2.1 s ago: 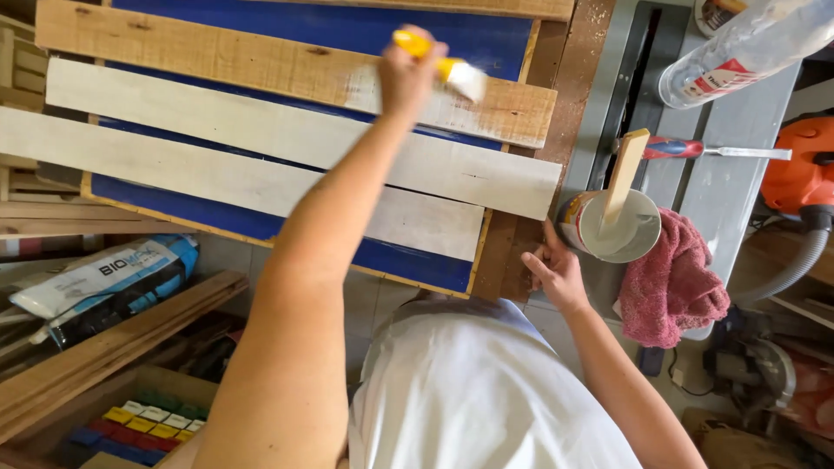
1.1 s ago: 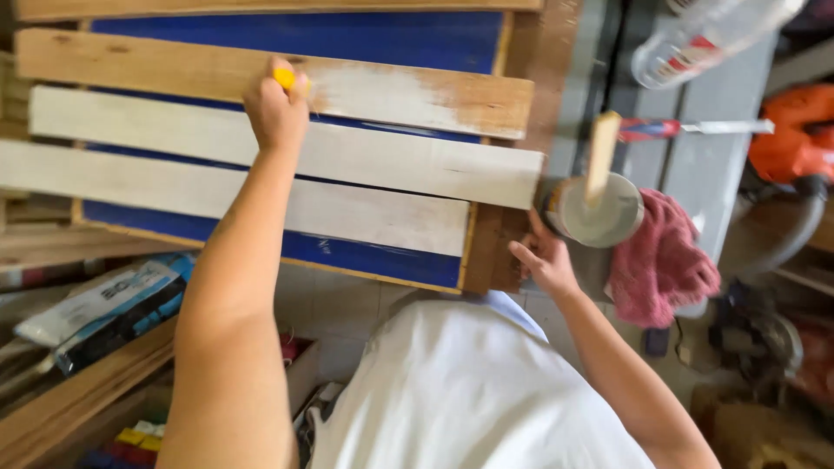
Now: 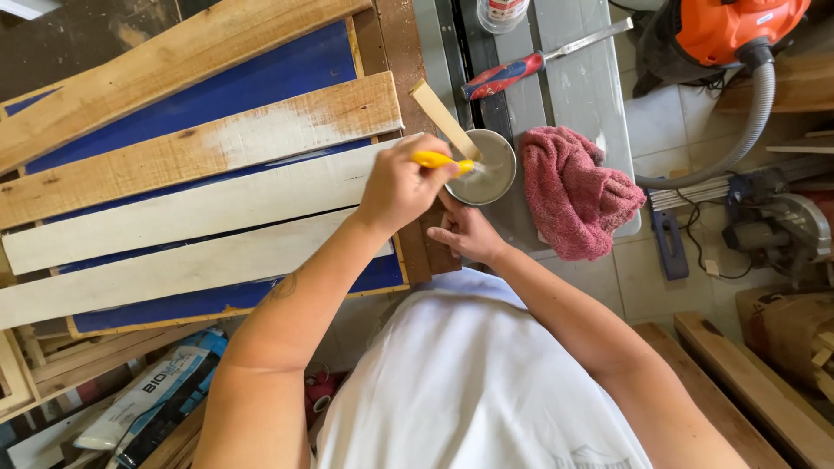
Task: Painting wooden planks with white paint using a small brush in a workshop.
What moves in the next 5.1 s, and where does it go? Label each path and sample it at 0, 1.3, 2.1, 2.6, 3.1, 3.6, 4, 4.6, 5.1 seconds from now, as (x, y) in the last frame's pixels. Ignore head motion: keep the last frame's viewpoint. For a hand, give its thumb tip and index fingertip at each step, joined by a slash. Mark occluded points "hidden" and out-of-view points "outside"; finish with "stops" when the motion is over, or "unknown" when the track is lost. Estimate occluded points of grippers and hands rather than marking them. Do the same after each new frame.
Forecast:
small yellow-handled paintbrush: (450, 164) (262, 131) (323, 86) (273, 89) (294, 70) (342, 79) (359, 88) (373, 98) (384, 121)
left hand: (461, 165)/(451, 159) (247, 122)/(247, 125) (320, 67)/(320, 81) (284, 80)/(279, 87) (277, 49)/(282, 59) (332, 57)/(334, 70) (367, 75)/(360, 87) (384, 101)/(374, 105) (399, 128)/(388, 130)

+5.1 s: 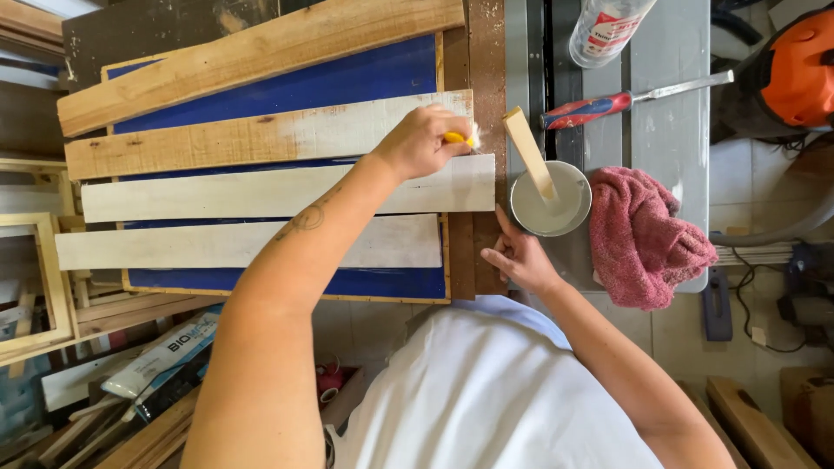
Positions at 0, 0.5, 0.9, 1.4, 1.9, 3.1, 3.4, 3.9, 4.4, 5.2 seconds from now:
small yellow-handled paintbrush: (460, 137) (434, 117) (404, 126) (348, 112) (298, 110) (516, 206) (521, 207) (459, 203) (408, 195) (258, 154)
left hand: (473, 146)/(462, 146) (439, 107)/(436, 110) (409, 123)/(408, 113) (353, 104)/(348, 111) (295, 91)/(288, 99) (534, 196)/(512, 202) (538, 204)/(522, 207) (448, 186)/(441, 199) (382, 183)/(379, 191) (260, 148)/(262, 153)
right hand: (485, 255)/(498, 207) (485, 254)/(499, 206) (486, 253)/(499, 205) (486, 254)/(498, 207) (483, 254)/(496, 207) (482, 255)/(493, 259) (479, 258)/(479, 253) (481, 256)/(490, 215) (481, 255)/(488, 217) (507, 239)/(522, 206)

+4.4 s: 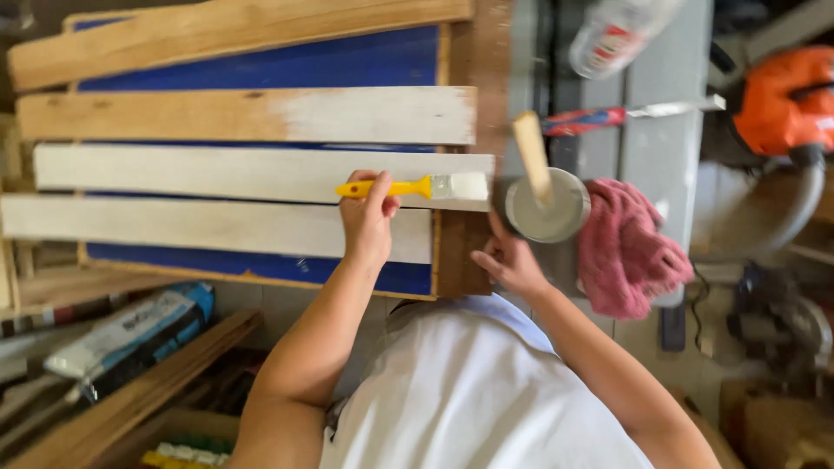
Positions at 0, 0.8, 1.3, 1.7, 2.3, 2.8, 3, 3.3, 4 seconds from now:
small yellow-handled paintbrush: (413, 188) (251, 130) (192, 110) (200, 102) (187, 94) (249, 82) (224, 52) (318, 64) (311, 80)
left hand: (387, 173)/(383, 181) (254, 123)/(256, 128) (204, 102)/(197, 105) (200, 85)/(187, 88) (177, 77)/(175, 85) (244, 63)/(238, 66) (244, 54)/(237, 56) (319, 47)/(314, 49) (314, 77)/(307, 69)
right hand: (477, 255)/(485, 218) (502, 241)/(518, 209) (497, 243)/(516, 211) (494, 243)/(513, 210) (489, 245)/(508, 211) stops

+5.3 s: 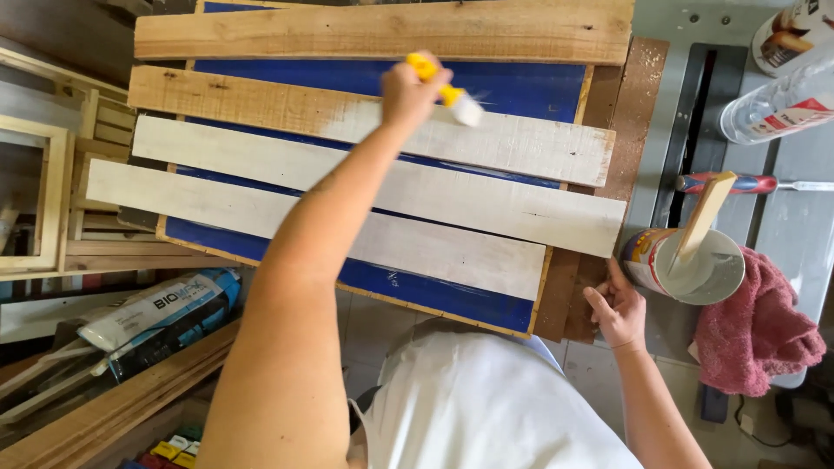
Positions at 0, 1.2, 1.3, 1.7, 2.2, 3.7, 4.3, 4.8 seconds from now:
small yellow-handled paintbrush: (444, 89) (432, 149) (502, 183) (695, 269) (667, 260) (259, 118) (265, 110) (287, 99)
left hand: (448, 71)/(443, 74) (432, 139)/(424, 145) (500, 170)/(487, 174) (722, 267)/(689, 260) (688, 263)/(664, 258) (243, 103)/(244, 109) (266, 95)/(261, 97) (287, 83)/(281, 84)
right hand: (589, 290)/(610, 257) (576, 289)/(600, 258) (569, 291)/(595, 255) (565, 287)/(583, 299) (566, 288)/(582, 301) (613, 282)/(626, 263) stops

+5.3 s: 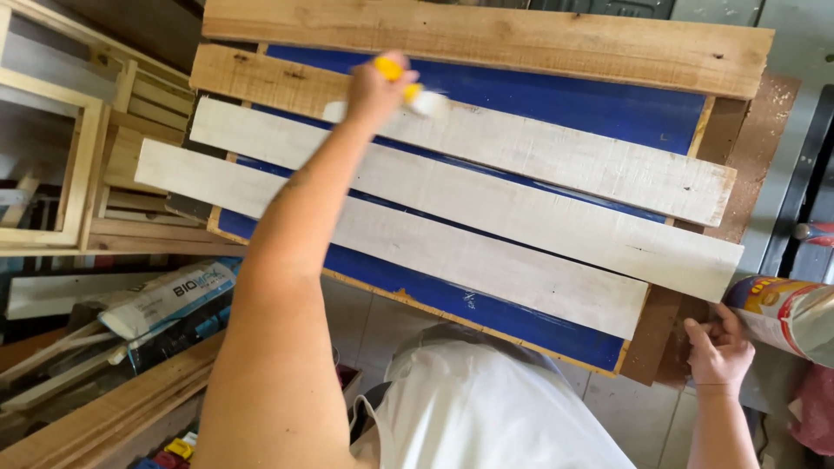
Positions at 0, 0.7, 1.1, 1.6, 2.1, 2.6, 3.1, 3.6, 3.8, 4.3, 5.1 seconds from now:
small yellow-handled paintbrush: (407, 87) (373, 74) (486, 85) (520, 99) (479, 78) (390, 66) (381, 85) (445, 139) (384, 109) (677, 208) (790, 302)
left hand: (415, 74)/(406, 71) (378, 58)/(372, 62) (494, 70)/(491, 72) (530, 106)/(527, 106) (490, 98)/(482, 96) (399, 57)/(396, 63) (389, 72)/(381, 69) (461, 133)/(448, 140) (395, 101)/(395, 104) (687, 196)/(667, 199) (814, 304)/(793, 299)
right hand: (692, 320)/(711, 304) (687, 319)/(706, 301) (685, 318)/(705, 300) (683, 318)/(704, 300) (680, 318)/(701, 299) (680, 317)/(701, 298) (693, 318)/(712, 300) (696, 317)/(715, 302) (687, 318)/(709, 301) (651, 314)/(676, 286) (640, 310)/(645, 318)

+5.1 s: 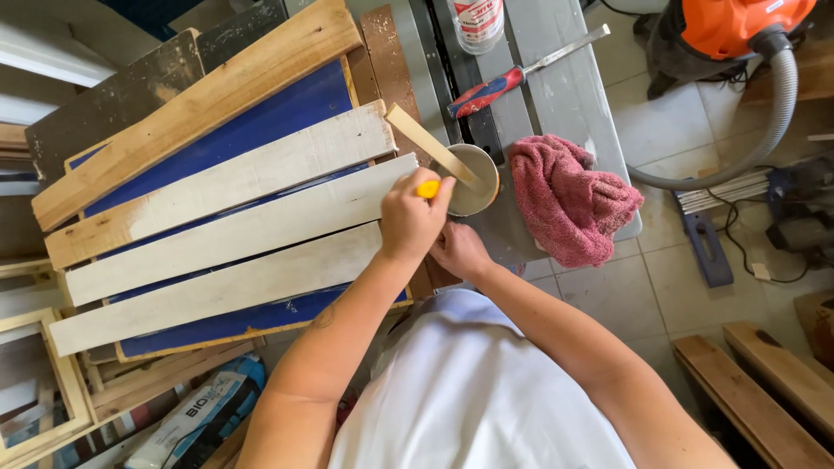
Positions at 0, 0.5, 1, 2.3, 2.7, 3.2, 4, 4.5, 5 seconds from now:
small yellow-handled paintbrush: (435, 189) (366, 211) (214, 232) (52, 253) (93, 231) (122, 197) (75, 216) (106, 198) (132, 183)
left hand: (452, 180)/(437, 185) (347, 200)/(347, 208) (191, 245)/(196, 245) (46, 242)/(46, 250) (92, 222)/(86, 225) (116, 183)/(115, 187) (68, 204)/(66, 212) (110, 197)/(104, 195) (141, 185)/(132, 182)
right hand: (428, 241)/(443, 243) (432, 242)/(435, 209) (460, 218)/(469, 191) (459, 225)/(477, 206) (468, 222)/(485, 204) (463, 224)/(481, 205) stops

